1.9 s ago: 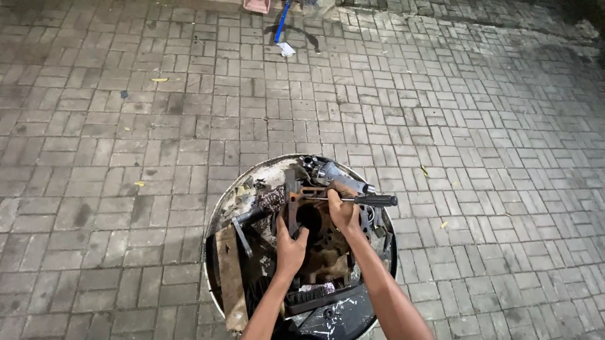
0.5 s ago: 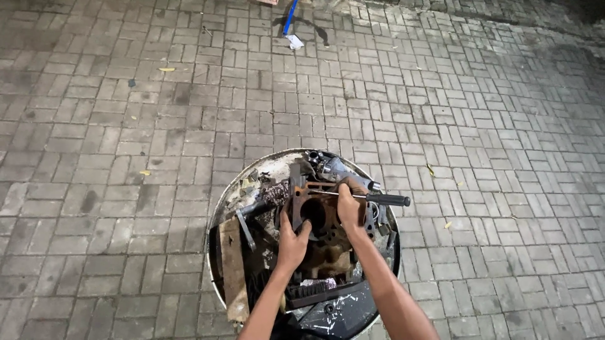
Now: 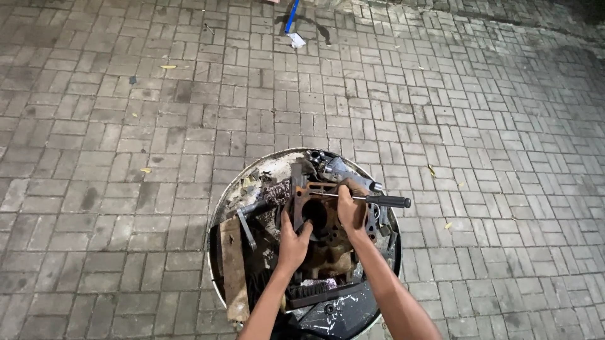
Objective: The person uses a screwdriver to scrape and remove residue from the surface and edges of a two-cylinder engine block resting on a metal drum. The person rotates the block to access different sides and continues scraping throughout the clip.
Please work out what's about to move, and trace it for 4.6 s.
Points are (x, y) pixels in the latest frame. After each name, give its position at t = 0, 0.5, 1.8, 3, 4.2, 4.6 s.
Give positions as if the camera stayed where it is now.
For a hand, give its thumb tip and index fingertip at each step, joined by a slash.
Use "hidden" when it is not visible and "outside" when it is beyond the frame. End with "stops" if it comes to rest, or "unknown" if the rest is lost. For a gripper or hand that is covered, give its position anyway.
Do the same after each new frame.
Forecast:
black-handled screwdriver: (367, 199) (364, 200) (356, 231) (350, 233) (357, 215) (356, 221)
right hand: (343, 185)/(338, 192) (340, 187)/(337, 194) (328, 207)/(328, 199) (320, 205)/(321, 199) stops

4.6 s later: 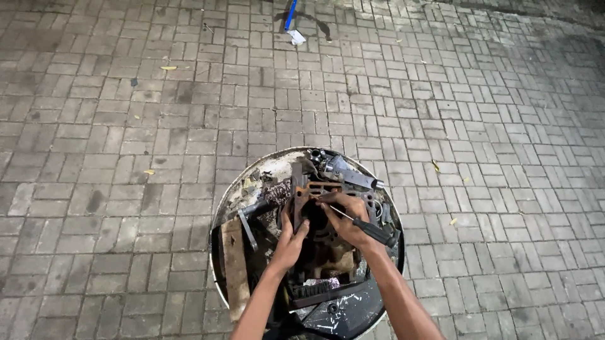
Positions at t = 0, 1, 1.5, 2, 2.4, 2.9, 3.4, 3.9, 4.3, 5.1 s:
black-handled screwdriver: (356, 222) (359, 218) (361, 215) (366, 195) (349, 174) (369, 164) (356, 188) (325, 171) (351, 161) (327, 173)
right hand: (324, 205)/(321, 198) (326, 203)/(325, 196) (324, 203)/(325, 198) (328, 194)/(326, 193) (320, 192)/(319, 186) (346, 169)/(339, 175) (332, 186)/(331, 184) (314, 185)/(313, 179) (328, 171)/(325, 166) (311, 184)/(305, 178)

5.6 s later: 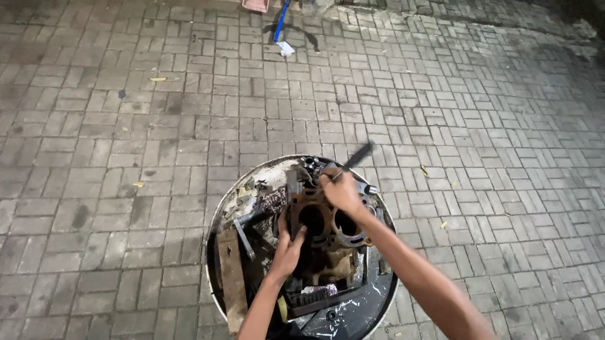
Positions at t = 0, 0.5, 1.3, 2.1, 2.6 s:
black-handled screwdriver: (345, 168) (375, 186) (378, 213) (404, 212) (443, 309)
right hand: (323, 175)/(321, 173) (346, 178)/(339, 182) (348, 203)/(347, 196) (395, 201)/(377, 213) (426, 270)/(406, 266)

